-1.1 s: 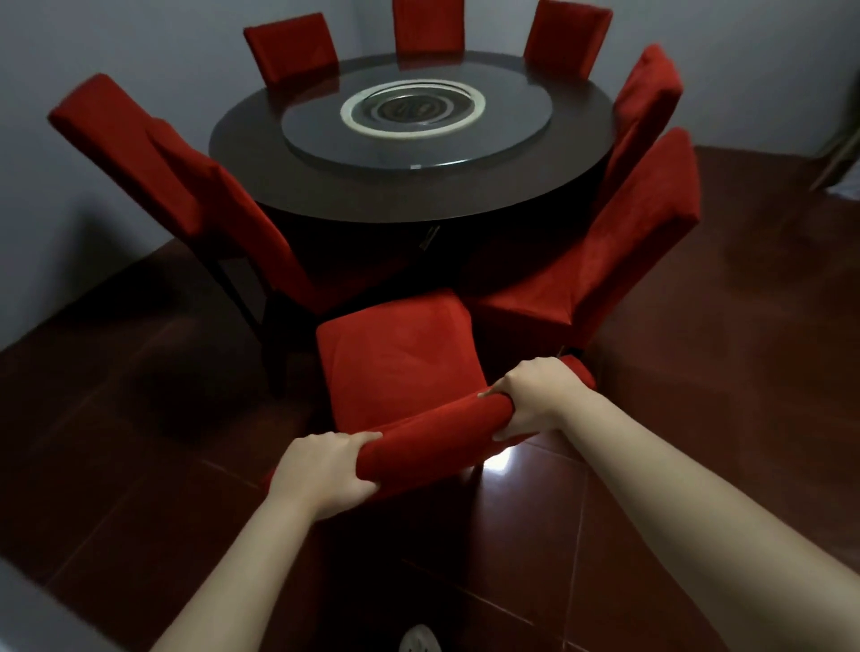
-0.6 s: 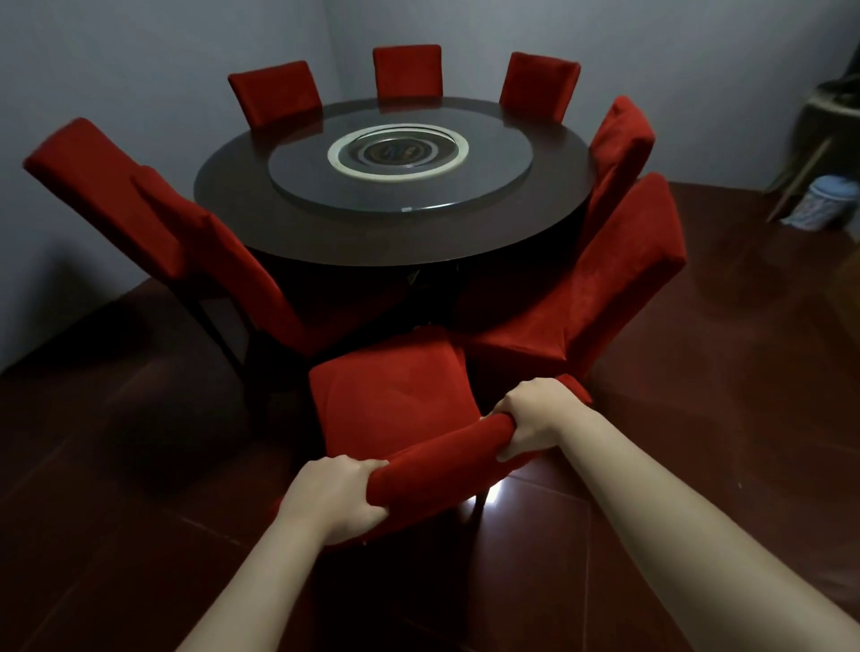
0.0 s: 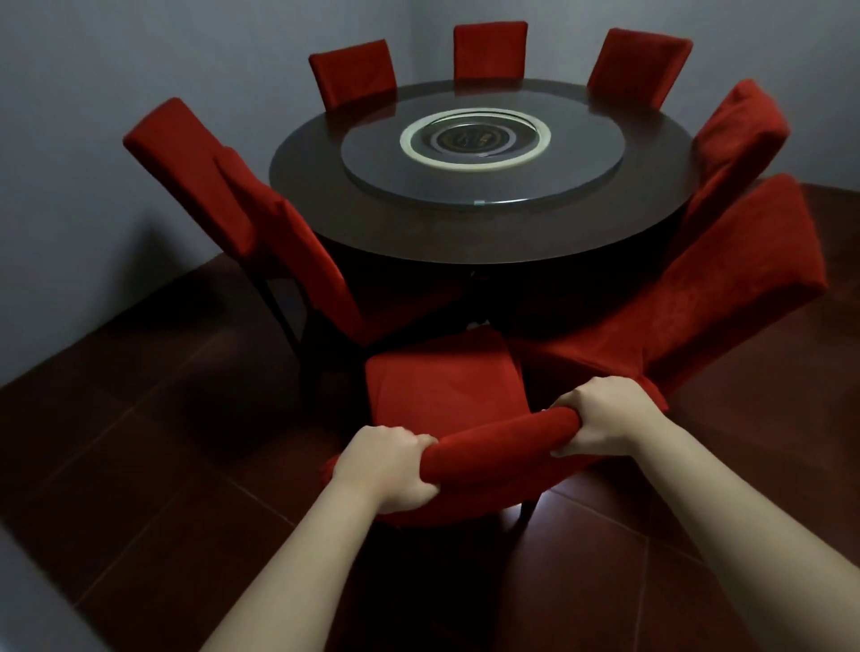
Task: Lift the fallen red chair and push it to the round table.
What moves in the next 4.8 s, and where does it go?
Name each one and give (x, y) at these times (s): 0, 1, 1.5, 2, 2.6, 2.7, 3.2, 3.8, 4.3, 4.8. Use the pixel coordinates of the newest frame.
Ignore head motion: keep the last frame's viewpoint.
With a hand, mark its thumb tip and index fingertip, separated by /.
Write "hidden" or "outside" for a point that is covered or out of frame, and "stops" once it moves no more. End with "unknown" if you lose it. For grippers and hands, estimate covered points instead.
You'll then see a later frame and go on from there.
red upholstered chair: (477, 457) (451, 434) (457, 355) (458, 314) (458, 322) (464, 330) (449, 335) (455, 338) (467, 373) (464, 379)
left hand: (441, 477)/(441, 431) (384, 440)/(375, 401) (398, 284)/(387, 256) (416, 228)/(388, 210) (424, 243)/(402, 220) (428, 253)/(409, 228) (403, 267)/(386, 242) (419, 275)/(392, 261) (435, 338)/(406, 325) (439, 341)/(414, 331)
right hand: (546, 449)/(547, 415) (492, 430)/(514, 398) (495, 271)/(519, 248) (493, 216)/(520, 195) (492, 228)/(519, 209) (496, 237)/(521, 218) (472, 260)/(503, 241) (497, 259)/(522, 240) (511, 319)/(535, 296) (508, 341)/(510, 299)

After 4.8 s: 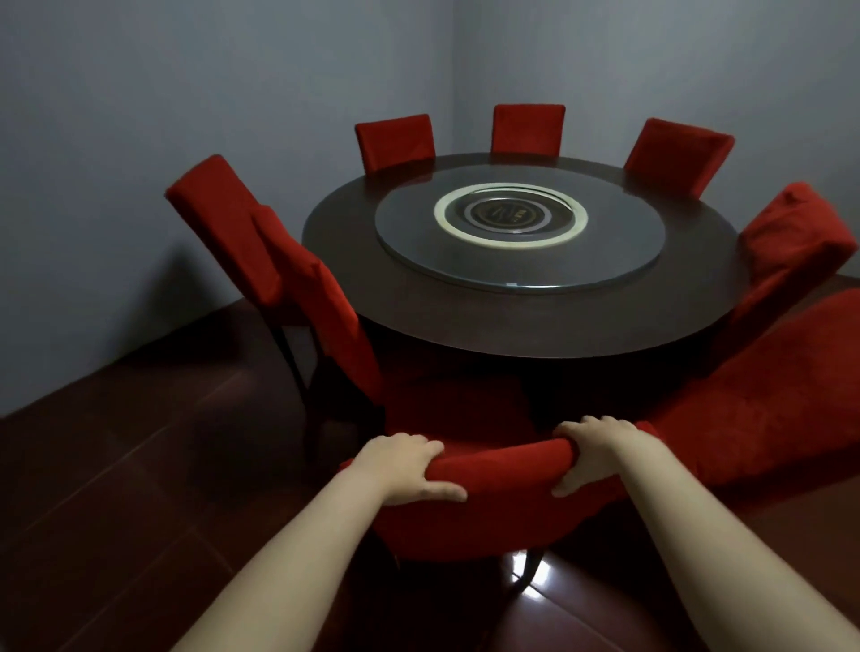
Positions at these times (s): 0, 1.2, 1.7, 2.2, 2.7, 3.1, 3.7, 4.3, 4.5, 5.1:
red upholstered chair: (486, 500) hidden (473, 503) (473, 503) (473, 503) (473, 503) (473, 503) (492, 496) (503, 512) (487, 510)
red upholstered chair: (333, 320) (298, 282) (282, 286) (243, 281) (272, 318) stops
left hand: (467, 488)/(436, 458) (246, 241)/(268, 208) (249, 240)/(268, 233) (201, 236)/(231, 237) (283, 277)/(318, 240) (354, 311)/(392, 273) (446, 378)/(477, 333) (474, 513)/(473, 457) (466, 542)/(464, 491) (437, 526)/(442, 480)
right hand: (549, 490)/(550, 428) (283, 261)/(300, 229) (261, 260)/(277, 252) (209, 266)/(239, 255) (281, 303)/(316, 258) (370, 352)/(407, 299) (520, 413)/(551, 373) (518, 472)/(570, 437) (565, 523)/(580, 464) (527, 533)/(562, 490)

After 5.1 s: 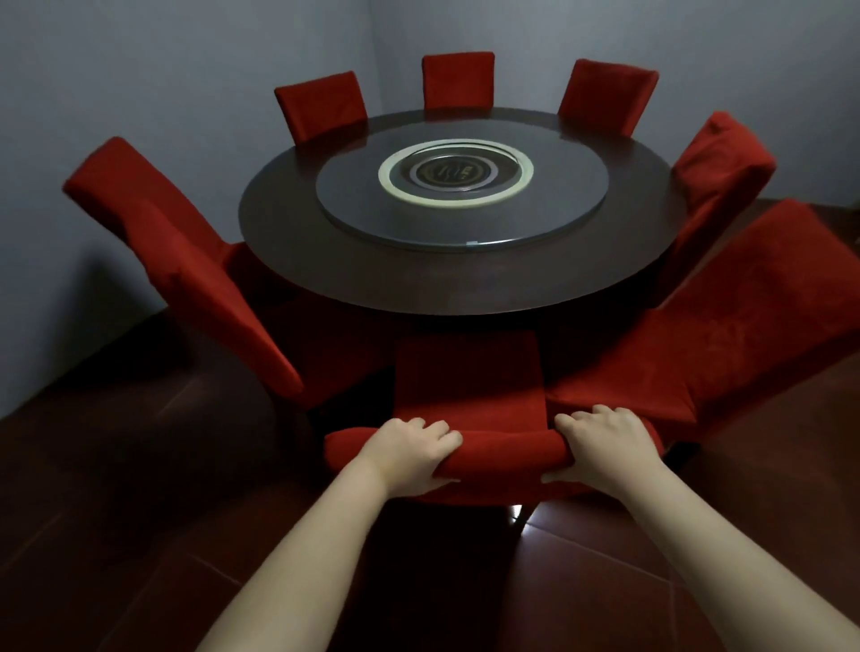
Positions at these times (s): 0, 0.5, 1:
red upholstered chair: (486, 464) (493, 432) (483, 423)
left hand: (450, 489)/(446, 445) (452, 425)/(444, 390) (454, 402)/(443, 377)
right hand: (538, 477)/(562, 430) (514, 422)/(546, 388) (526, 412)/(552, 374)

